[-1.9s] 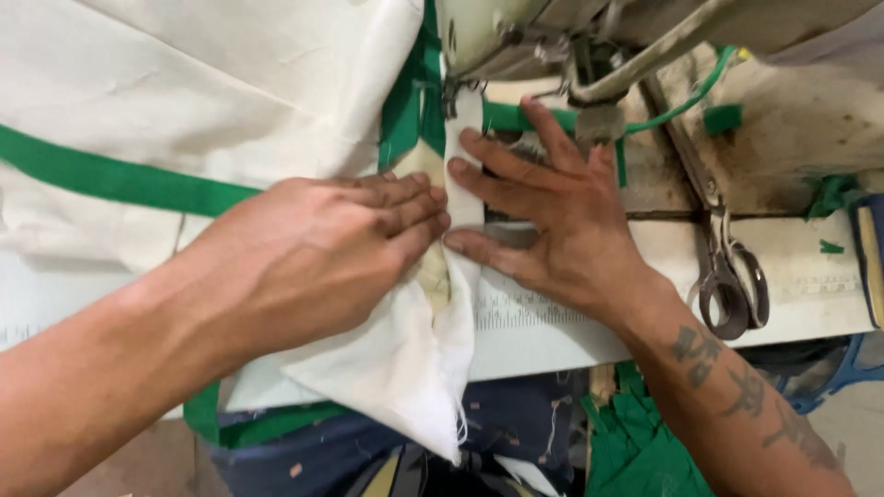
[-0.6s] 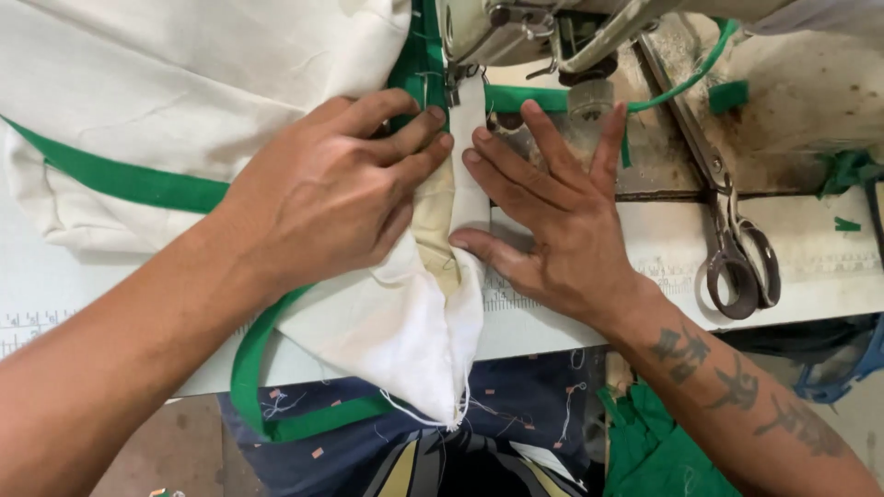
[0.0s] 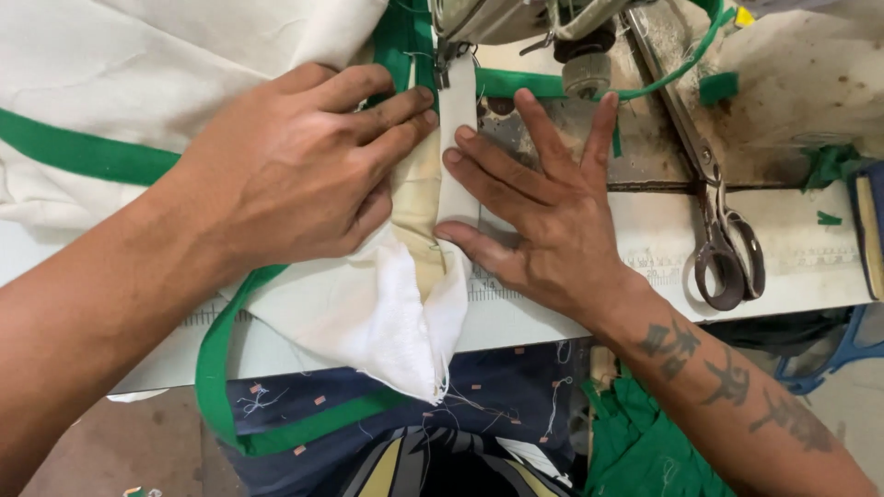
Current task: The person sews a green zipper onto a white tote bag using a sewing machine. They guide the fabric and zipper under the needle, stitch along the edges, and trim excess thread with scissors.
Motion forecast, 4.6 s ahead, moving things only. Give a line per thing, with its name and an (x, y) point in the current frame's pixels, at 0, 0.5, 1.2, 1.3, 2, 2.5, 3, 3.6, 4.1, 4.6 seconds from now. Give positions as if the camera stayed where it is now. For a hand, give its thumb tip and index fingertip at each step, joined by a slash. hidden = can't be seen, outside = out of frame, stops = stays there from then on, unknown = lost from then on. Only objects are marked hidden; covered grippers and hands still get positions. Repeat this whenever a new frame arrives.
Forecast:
white tote bag with green handles: (262, 124) (243, 103) (161, 166) (166, 225) (202, 210) (199, 219) (207, 217) (231, 223) (231, 177) (223, 139)
green zipper strip: (406, 58) (399, 20) (407, 20) hidden hidden hidden hidden hidden hidden hidden
left hand: (400, 181)/(434, 110) (394, 162)/(430, 85) (328, 337)/(340, 376) (453, 445)/(450, 477) (444, 244)/(393, 218) (439, 262)/(448, 176) (429, 268)/(453, 192) (439, 273)/(457, 172) (423, 242)/(440, 159) (412, 200)/(436, 110)
right hand: (437, 226)/(445, 160) (443, 204)/(445, 138) (458, 145)/(466, 71) (505, 146)/(509, 110) (504, 248)/(522, 249) (472, 288)/(477, 253) (464, 284)/(473, 258) (459, 244)/(462, 182) (455, 219)/(454, 161) (461, 182)/(456, 116)

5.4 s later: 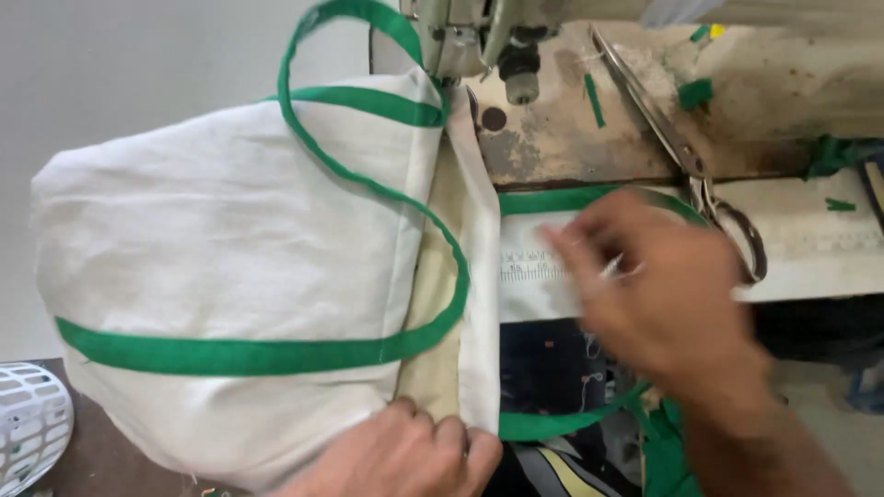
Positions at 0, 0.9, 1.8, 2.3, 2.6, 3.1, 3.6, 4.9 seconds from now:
white tote bag with green handles: (269, 276) (318, 274) (336, 263) (295, 250) (299, 262) (372, 280) (301, 235) (265, 228)
left hand: (461, 457)/(460, 460) (427, 267)/(423, 158) (350, 211)/(328, 230) (438, 252)/(364, 171) (338, 183)/(333, 174) (205, 147)/(238, 199) (499, 240)/(496, 188) (450, 199)/(434, 110)
right hand: (539, 232)/(574, 225) (522, 302)/(509, 310) (515, 323)/(533, 300) (498, 340)/(511, 323) (490, 286)/(537, 276) (546, 178)/(529, 175) (480, 242)/(503, 219) (452, 246)/(460, 134)

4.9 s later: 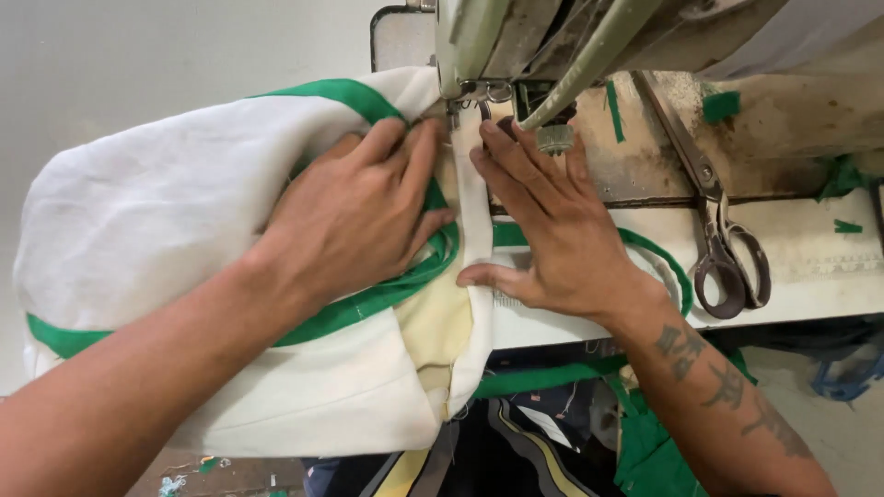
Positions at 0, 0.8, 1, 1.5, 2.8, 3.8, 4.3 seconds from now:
white tote bag with green handles: (262, 269) (270, 275) (273, 271) (265, 266) (276, 227) (243, 220) (271, 294)
left hand: (460, 233)/(445, 136) (447, 231)/(444, 149) (442, 227)/(440, 139) (439, 205)/(439, 123) (440, 87)/(428, 81) (408, 135)/(397, 136) outside/(486, 470)
right hand: (460, 280)/(472, 161) (446, 239)/(455, 153) (450, 236)/(456, 145) (455, 226)/(464, 126) (456, 210)/(490, 104) (464, 211)/(504, 107) (484, 375)/(518, 316)

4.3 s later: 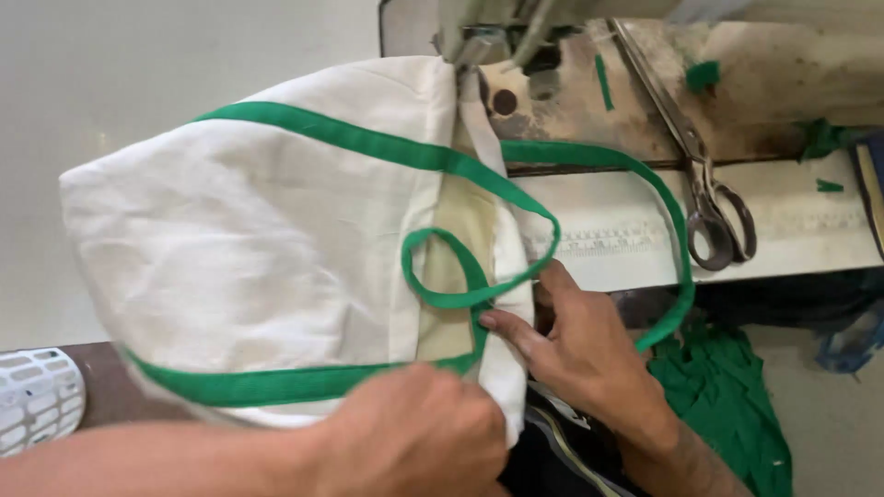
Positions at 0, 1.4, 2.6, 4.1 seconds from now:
white tote bag with green handles: (304, 248) (333, 243) (319, 229) (307, 221)
left hand: (506, 440)/(494, 402) (194, 151)/(147, 118) (501, 197)/(514, 179) (456, 230)/(470, 149)
right hand: (492, 326)/(522, 279) (529, 316)/(541, 287) (485, 347)/(489, 322) (469, 213)/(474, 139)

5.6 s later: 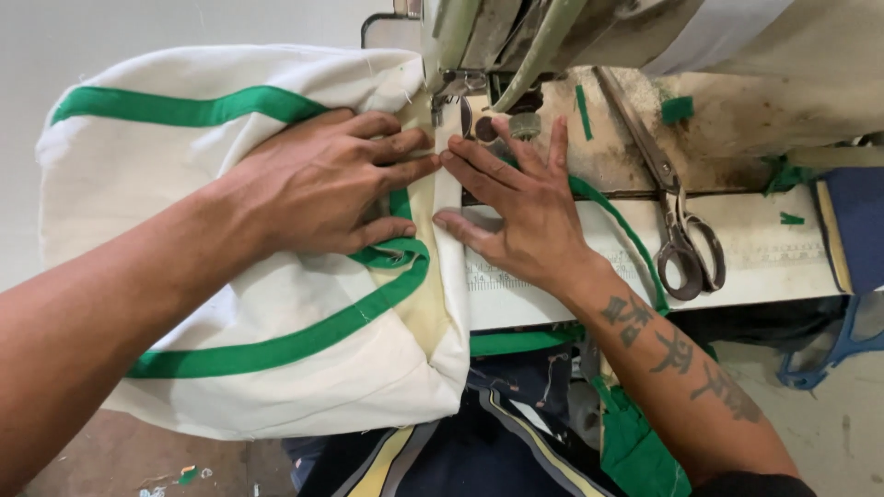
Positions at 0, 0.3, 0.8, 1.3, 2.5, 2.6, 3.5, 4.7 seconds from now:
white tote bag with green handles: (262, 242) (262, 250) (285, 264) (282, 273) (303, 270) (318, 286) (276, 235) (279, 230)
green zipper strip: hidden hidden hidden hidden outside (510, 324) (417, 244) (435, 248)
left hand: (419, 238)/(447, 153) (408, 241)/(403, 197) outside (413, 189)/(297, 105) (326, 200)/(305, 188) (376, 230)/(347, 161) (425, 247)/(427, 175) (416, 223)/(441, 151)
right hand: (440, 217)/(441, 157) (441, 219)/(445, 153) (388, 191)/(387, 170) (315, 239)/(311, 182) outside/(610, 493) (546, 289)/(574, 314) (452, 253)/(474, 210) (462, 242)/(481, 254)

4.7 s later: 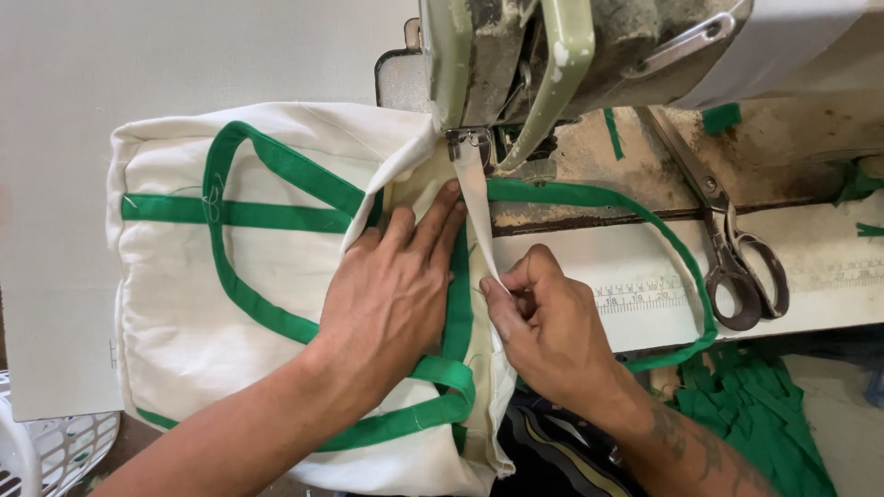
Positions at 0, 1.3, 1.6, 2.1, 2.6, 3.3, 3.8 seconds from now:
white tote bag with green handles: (304, 290) (296, 295) (301, 295) (293, 295) (288, 286) (282, 295) (300, 302)
green zipper strip: (459, 297) (457, 319) (455, 323) (447, 308) (453, 308) (451, 311) (463, 305)
left hand: (438, 272)/(460, 198) (453, 254)/(454, 209) (436, 240)/(448, 181) (399, 275)/(441, 215) (469, 281)/(440, 204) (467, 287)/(438, 209) (475, 297)/(435, 211)
right hand: (486, 289)/(507, 299) (476, 309)/(491, 305) (473, 315)/(490, 307) (467, 335)/(470, 304) (473, 344)/(471, 326) (460, 268)/(454, 203) (466, 284)/(453, 213)

